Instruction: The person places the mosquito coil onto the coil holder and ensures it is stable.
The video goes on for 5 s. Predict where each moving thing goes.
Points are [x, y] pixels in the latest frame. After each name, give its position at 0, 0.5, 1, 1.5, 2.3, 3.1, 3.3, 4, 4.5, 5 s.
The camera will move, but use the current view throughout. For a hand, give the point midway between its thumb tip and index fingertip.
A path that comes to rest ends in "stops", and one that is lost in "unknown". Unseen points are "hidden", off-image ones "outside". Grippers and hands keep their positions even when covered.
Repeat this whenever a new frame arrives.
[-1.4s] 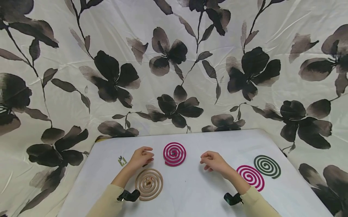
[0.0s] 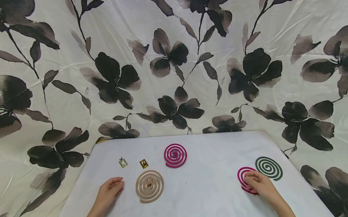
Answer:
small dark gold metal coil holder: [144, 163] [144, 163] [144, 163] [144, 163] [144, 162] [145, 162] [146, 160] [149, 156] stops
left hand: [119, 179] [129, 175] [131, 169] [136, 164] [139, 163] [142, 162] [143, 160] [145, 156] [147, 155] [143, 151]
right hand: [238, 175] [255, 179] [257, 179] [256, 179] [256, 178] [257, 178] [257, 177] [253, 177] stops

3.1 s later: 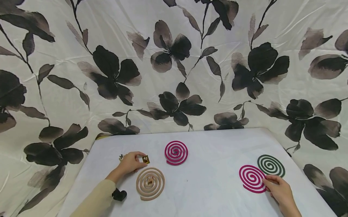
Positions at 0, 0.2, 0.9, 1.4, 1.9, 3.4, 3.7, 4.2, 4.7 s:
small dark gold metal coil holder: [146, 159] [146, 158] [149, 153] stops
left hand: [142, 159] [143, 158] [146, 154] [147, 152] [143, 148] [178, 155] [187, 155] [193, 157] [199, 160]

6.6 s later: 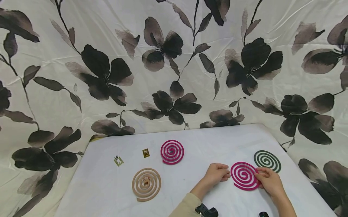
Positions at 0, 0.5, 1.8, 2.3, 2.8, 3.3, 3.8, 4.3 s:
pink spiral mosquito coil: [245, 176] [245, 176] [232, 172] [223, 171] [210, 173] [201, 173] [192, 172] [183, 172]
left hand: [222, 167] [223, 168] [216, 166] [207, 165] [194, 167] [186, 167] [178, 166] [170, 166]
right hand: [250, 170] [249, 170] [237, 164] [227, 165] [214, 165] [206, 165] [197, 165] [188, 164]

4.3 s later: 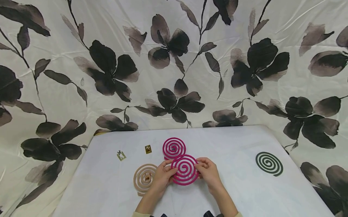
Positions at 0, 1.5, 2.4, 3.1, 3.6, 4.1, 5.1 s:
pink spiral mosquito coil: [184, 169] [163, 160] [152, 153] [150, 150] stops
left hand: [171, 163] [151, 153] [142, 146] [140, 144] [140, 142] [140, 143] [140, 145]
right hand: [190, 161] [168, 153] [155, 146] [150, 144] [149, 141] [148, 143] [147, 145]

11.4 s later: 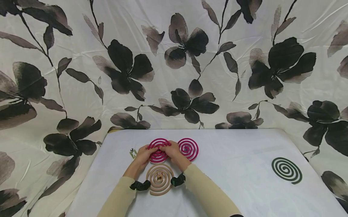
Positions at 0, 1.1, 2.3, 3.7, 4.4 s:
right hand: [157, 145] [157, 145] [157, 145] [160, 148] [163, 150]

